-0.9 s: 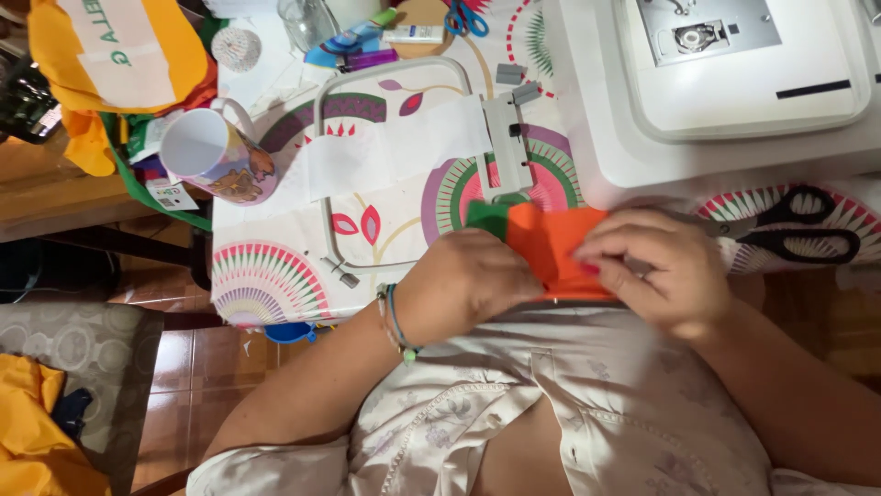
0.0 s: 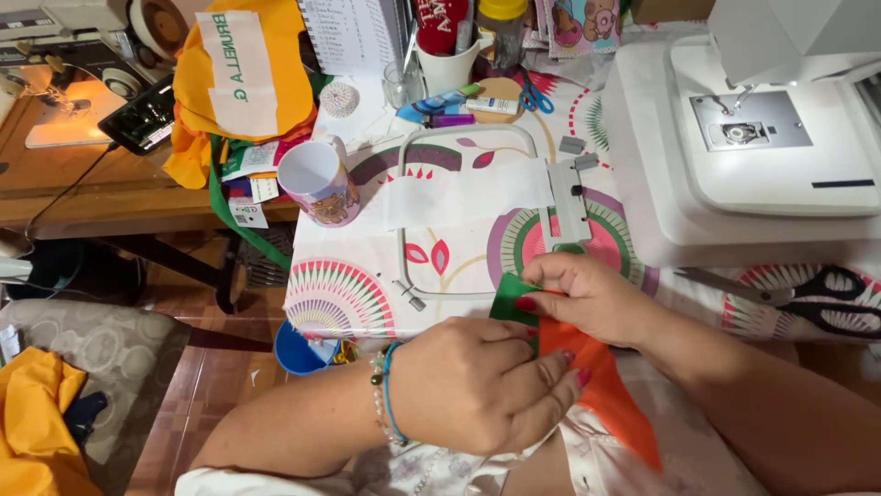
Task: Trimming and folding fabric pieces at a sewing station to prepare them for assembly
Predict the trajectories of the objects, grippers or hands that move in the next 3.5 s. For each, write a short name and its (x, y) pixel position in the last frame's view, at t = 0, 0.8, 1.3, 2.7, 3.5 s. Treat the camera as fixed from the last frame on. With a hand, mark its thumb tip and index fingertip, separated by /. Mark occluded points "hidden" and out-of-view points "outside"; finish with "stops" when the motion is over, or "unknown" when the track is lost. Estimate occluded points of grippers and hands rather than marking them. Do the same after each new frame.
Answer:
orange and green fabric piece: (581, 361) (560, 354) (560, 355) (568, 362) (477, 200)
left hand: (559, 391)/(576, 379) (520, 320)/(515, 305) (517, 321)/(508, 311) (485, 336)/(502, 326) (405, 143)/(411, 140)
right hand: (529, 299)/(523, 286) (538, 280)/(518, 250) (534, 281)/(517, 246) (506, 320)/(506, 300) (534, 138)/(526, 125)

